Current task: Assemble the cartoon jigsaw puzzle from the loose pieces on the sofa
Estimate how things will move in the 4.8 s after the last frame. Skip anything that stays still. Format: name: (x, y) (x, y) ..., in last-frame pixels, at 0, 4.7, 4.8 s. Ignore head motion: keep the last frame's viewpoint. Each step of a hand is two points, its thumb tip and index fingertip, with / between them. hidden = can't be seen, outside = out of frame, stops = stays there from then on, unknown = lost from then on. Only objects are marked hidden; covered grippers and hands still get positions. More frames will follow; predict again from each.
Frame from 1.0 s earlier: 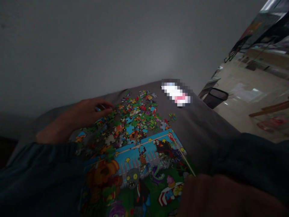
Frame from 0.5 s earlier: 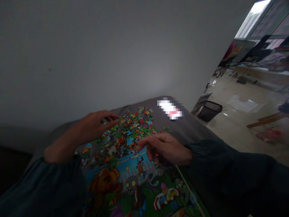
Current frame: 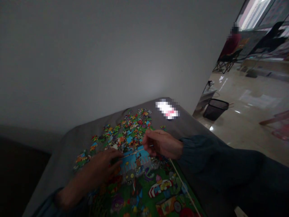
right hand: (146, 130)/(142, 144) (154, 133)/(158, 134) (154, 133)/(156, 133)

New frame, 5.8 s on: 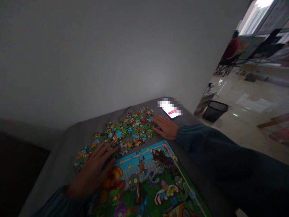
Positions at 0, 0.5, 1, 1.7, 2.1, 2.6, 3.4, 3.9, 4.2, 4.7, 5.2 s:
green jigsaw piece: hidden hidden hidden hidden hidden hidden hidden hidden (151, 128) (137, 173) (133, 171)
gray-blue jigsaw piece: hidden (152, 122) (159, 130) stops
left hand: (116, 159)/(119, 148) (118, 158)/(123, 149) (115, 158)/(119, 145) (116, 158)/(118, 145) (118, 163)/(118, 146) (119, 164)/(120, 146) (120, 166)/(119, 148) (120, 166)/(119, 148) (119, 167)/(119, 150) (137, 175)/(140, 169) (118, 154)/(121, 150)
right hand: (153, 129)/(151, 120) (151, 125)/(149, 125) (160, 145)/(160, 143) (160, 139)/(154, 119) (162, 149)/(152, 125) (152, 129)/(149, 123) (151, 129)/(150, 126) (151, 129)/(148, 127) (153, 127)/(153, 126) (137, 177)/(140, 175) (135, 173)/(137, 174)

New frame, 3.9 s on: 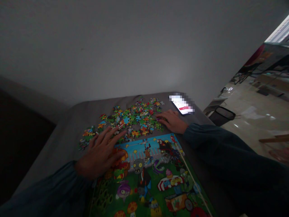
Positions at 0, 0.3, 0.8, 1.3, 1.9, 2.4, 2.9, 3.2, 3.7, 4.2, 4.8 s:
green jigsaw piece: hidden (159, 120) (145, 159) (140, 156) (139, 160) (139, 161) (139, 162) (140, 164) (139, 162) (148, 151) (150, 149)
left hand: (124, 150)/(125, 132) (124, 150)/(124, 134) (145, 161)/(148, 156) (126, 138)/(128, 134) (127, 137)/(125, 135) (123, 130)/(122, 127) (127, 134)/(128, 125) (128, 137)/(128, 133) (127, 136)/(129, 136) (140, 151)/(147, 147) (146, 156)/(150, 153)
right hand: (159, 121)/(156, 118) (161, 119)/(161, 118) (145, 162)/(148, 161) (142, 159)/(143, 160) (142, 164)/(143, 164) (142, 164)/(143, 164) (142, 164)/(143, 164) (142, 165)/(144, 166) (141, 163)/(144, 166) (144, 160)/(144, 158) (143, 158)/(146, 160)

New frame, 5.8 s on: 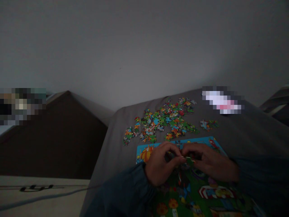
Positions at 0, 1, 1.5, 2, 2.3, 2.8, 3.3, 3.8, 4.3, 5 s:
green jigsaw piece: (190, 160) (178, 144) (179, 149) (179, 143) (180, 145) (177, 147) stops
purple and green jigsaw piece: (184, 159) (174, 145) (173, 143) (173, 155) (175, 149) (178, 155) (179, 151) (180, 151) (179, 148) (181, 151)
left hand: (188, 156)/(180, 157) (178, 145)/(177, 148) (176, 143)/(171, 141) (184, 160)/(182, 159) (180, 151)/(179, 161) (185, 157)/(177, 175) (180, 152)/(177, 170) (180, 152)/(172, 165) (177, 148)/(172, 163) (178, 152)/(175, 161)
right hand: (184, 161)/(185, 165) (180, 150)/(181, 151) (180, 154)/(182, 152) (181, 145)/(183, 149) (182, 148)/(180, 150) (181, 148)/(182, 152) (180, 150)/(180, 155) (180, 148)/(182, 155) (182, 138)/(177, 144) (181, 152)/(183, 156)

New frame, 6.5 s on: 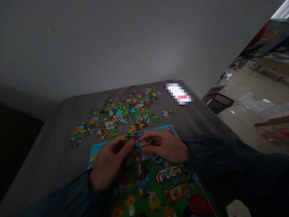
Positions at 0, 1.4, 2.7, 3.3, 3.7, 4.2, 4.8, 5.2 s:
green jigsaw piece: (129, 138) (135, 154) (137, 151) (138, 146) stops
purple and green jigsaw piece: (135, 139) (142, 151) (144, 149) (145, 144) stops
orange jigsaw piece: hidden hidden (79, 130) (93, 139) (108, 159) (111, 157) (105, 152) (98, 155)
left hand: (138, 141)/(133, 146) (139, 153)/(140, 156) (82, 129)/(80, 127) (92, 141)/(94, 140) (102, 162)/(109, 164) (106, 155)/(112, 161) (105, 155)/(110, 150) (102, 158)/(96, 154)
right hand: (140, 152)/(138, 141) (143, 153)/(142, 155) (143, 152)/(143, 152) (143, 149)/(148, 150) stops

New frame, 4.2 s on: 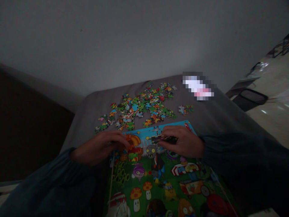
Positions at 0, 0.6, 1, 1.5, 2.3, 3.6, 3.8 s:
green jigsaw piece: (154, 139) (154, 139) (154, 139) (154, 139) (155, 139) (147, 157) (137, 162)
purple and green jigsaw piece: (160, 139) (161, 139) (161, 139) (161, 139) (162, 138) (153, 161) (143, 166)
orange jigsaw piece: (129, 145) (124, 141) (117, 143) (116, 143) (119, 142) hidden hidden
left hand: (125, 143)/(130, 149) (124, 143)/(128, 139) (121, 146)/(116, 142) (117, 142)/(112, 142) (118, 143)/(114, 141) (130, 134)/(130, 132) (125, 131)/(126, 129)
right hand: (159, 142)/(163, 144) (159, 143)/(163, 144) (159, 143)/(162, 144) (159, 143)/(164, 145) (159, 143)/(163, 144) (157, 175)/(156, 155) (161, 171)/(150, 137)

